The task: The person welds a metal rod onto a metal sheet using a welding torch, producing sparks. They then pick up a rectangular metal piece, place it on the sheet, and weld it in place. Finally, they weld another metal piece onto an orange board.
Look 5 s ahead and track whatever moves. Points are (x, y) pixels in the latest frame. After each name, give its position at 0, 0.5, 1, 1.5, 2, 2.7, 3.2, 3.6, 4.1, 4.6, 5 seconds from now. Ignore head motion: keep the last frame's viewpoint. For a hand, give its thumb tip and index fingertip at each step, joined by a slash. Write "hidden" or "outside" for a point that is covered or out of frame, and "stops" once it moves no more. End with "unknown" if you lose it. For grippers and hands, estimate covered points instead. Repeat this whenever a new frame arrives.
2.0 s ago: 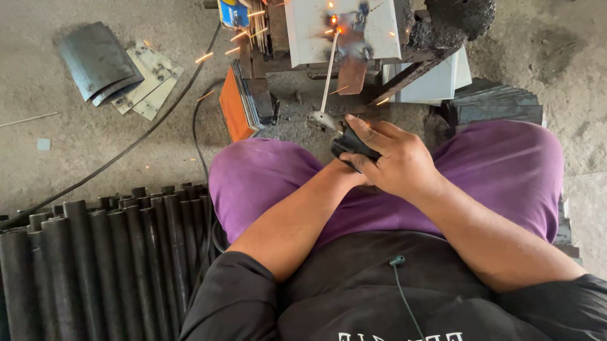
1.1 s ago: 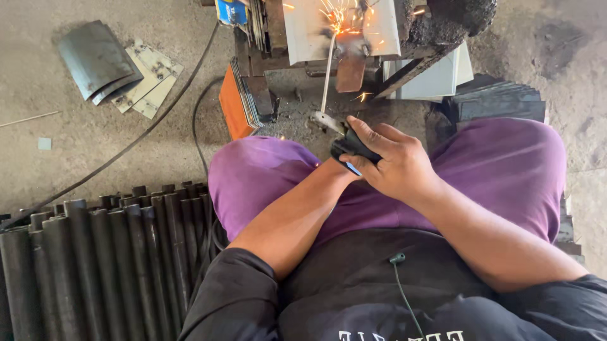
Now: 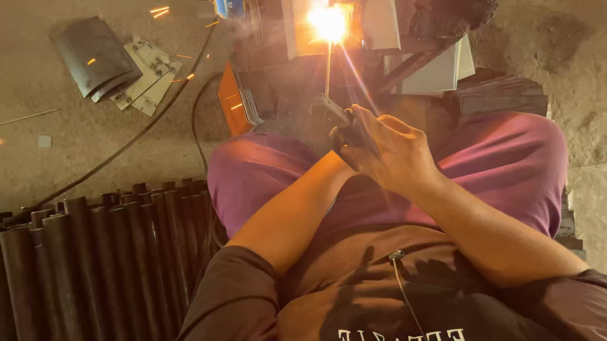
welding electrode holder with cable: (349, 128) (348, 121) (350, 122) (350, 123) (353, 121) (483, 85) (464, 83) (471, 81) (467, 80) (467, 79) (461, 82)
left hand: (398, 144)/(399, 126) (396, 143)/(397, 128) (392, 146)/(391, 136) (390, 146)/(389, 137) (391, 143)/(393, 132) (354, 156)/(349, 140) (348, 155)/(342, 140) (344, 154)/(336, 142) (349, 152)/(340, 138) stops
right hand: (350, 151)/(353, 113) (349, 146)/(358, 102) (350, 146)/(360, 101) (348, 147)/(360, 100) (353, 146)/(366, 98) (452, 104)/(481, 67) (432, 105)/(467, 66) (436, 103)/(470, 67) (434, 102)/(463, 70) (432, 103)/(463, 67) (427, 107)/(464, 66)

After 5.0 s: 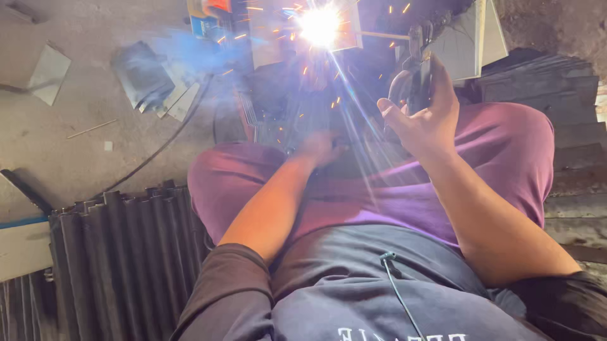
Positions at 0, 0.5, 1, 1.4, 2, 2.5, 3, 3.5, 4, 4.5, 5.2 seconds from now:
welding electrode holder with cable: (416, 74) (415, 74) (406, 82) (406, 80) (469, 61) (460, 55) (430, 42) (421, 21) (414, 22) (411, 26) (408, 27)
white metal sheet with welded bracket: (305, 19) (305, 19) (305, 19) (305, 19) (284, 32) (304, 40) (315, 30) stops
left hand: (347, 149)/(343, 134) (344, 145)/(342, 131) (333, 115)/(331, 111) (301, 91)/(316, 91) (269, 98)/(293, 104) (281, 110)/(301, 114) (246, 79)/(261, 96) (247, 89)/(257, 102) (257, 109)/(259, 107) (241, 103)/(244, 102) (220, 92)/(221, 88)
right hand: (384, 103)/(419, 57) (383, 103)/(420, 59) (375, 110)/(413, 59) (374, 110)/(406, 61) (486, 52)/(462, 62) (479, 56)/(448, 67) (412, 84)/(445, 44) (402, 57)/(430, 11) (397, 55)/(428, 14) (394, 57)/(422, 14) (387, 62)/(422, 12)

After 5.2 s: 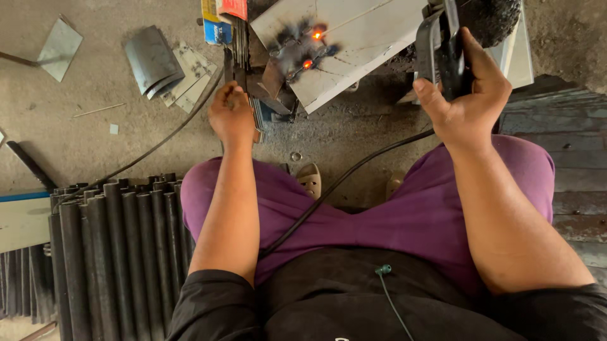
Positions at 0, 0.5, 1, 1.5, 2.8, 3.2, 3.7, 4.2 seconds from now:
welding electrode holder with cable: (444, 49) (468, 40) (418, 67) (463, 49) (426, 69) (429, 69) stops
left hand: (238, 89)/(239, 84) (268, 104)/(269, 100) (262, 99)/(262, 95) (255, 94)/(253, 89) (239, 83)/(233, 74) stops
right hand: (416, 84)/(461, 33) (452, 63)/(471, 33) (396, 110)/(439, 56) (435, 81)/(464, 45) (397, 112)/(431, 71) (396, 109)/(444, 57) (400, 109)/(443, 57) (402, 107)/(441, 57)

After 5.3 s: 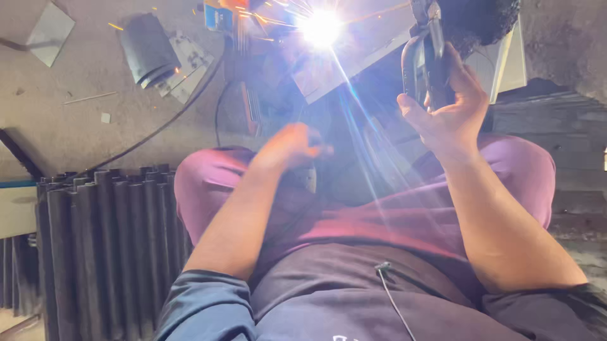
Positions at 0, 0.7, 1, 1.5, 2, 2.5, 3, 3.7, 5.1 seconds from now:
welding electrode holder with cable: (429, 57) (418, 56) (485, 33) (553, 193) hidden hidden hidden hidden hidden
white metal sheet with welded bracket: (343, 34) (343, 34) (343, 34) (354, 11) (355, 6) outside outside outside (508, 69)
left hand: (329, 149)/(314, 143) (341, 198)/(339, 194) (339, 208)/(341, 205) (262, 73)/(274, 90) (268, 64)/(273, 70) outside outside outside/(364, 10) (273, 2)/(279, 8)
right hand: (399, 97)/(423, 58) (397, 100)/(436, 40) (461, 61)/(476, 47) (573, 186)/(552, 176) (579, 174)/(574, 179) (604, 108)/(590, 105) (530, 68)/(466, 91) outside outside

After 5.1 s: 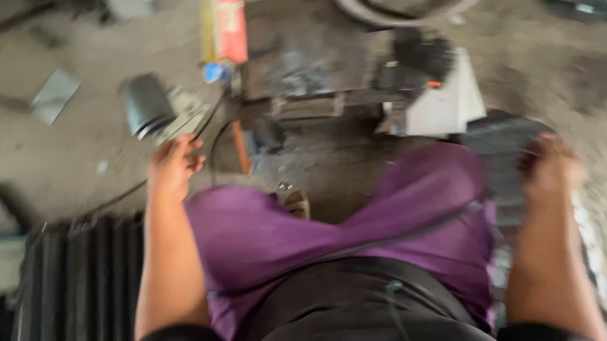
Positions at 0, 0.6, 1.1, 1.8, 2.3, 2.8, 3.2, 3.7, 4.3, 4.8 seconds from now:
orange metal sheet: (241, 147) (232, 146) (232, 150) (162, 246) (239, 141) (263, 114) (262, 104) (262, 110) (269, 117) (269, 117)
bent grey metal strip: (300, 30) (300, 30) (300, 30) (300, 30) (300, 30) (300, 30) (344, 28) (341, 37) (370, 54) (343, 145)
left hand: (182, 139)/(190, 139) (240, 160)/(231, 163) (243, 168)/(235, 167) (165, 272)/(168, 274) (189, 202)/(197, 183) (259, 165)/(264, 149) (272, 169)/(260, 148) (269, 168)/(256, 152) (259, 160)/(252, 147) (313, 185)/(314, 178)

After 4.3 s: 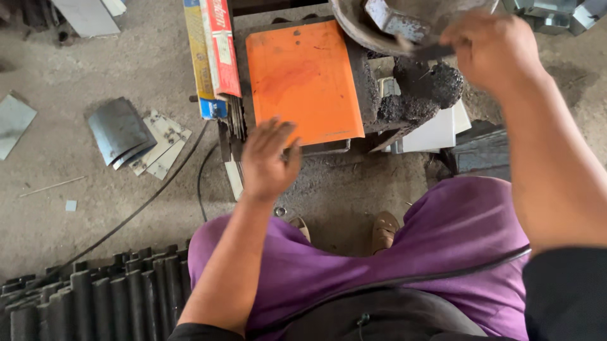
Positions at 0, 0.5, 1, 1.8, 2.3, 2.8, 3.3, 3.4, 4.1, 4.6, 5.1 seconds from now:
welding electrode holder with cable: hidden hidden hidden hidden (549, 125) (462, 136) (451, 143) (452, 142) (432, 150) (424, 153) (394, 173)
bent grey metal strip: (425, 47) (374, 139) (322, 120) stops
left hand: (302, 141)/(296, 126) (347, 178)/(349, 170) (319, 153)/(316, 142) stops
right hand: (456, 46)/(445, 46) (414, 152)/(412, 122) (560, 201)/(556, 202) (553, 183)/(547, 185) (544, 123)/(548, 116) (445, 148)/(464, 124) (431, 156)/(452, 130) (430, 156)/(453, 129) (403, 175)/(439, 140) (396, 180)/(434, 138) (373, 195)/(403, 151)

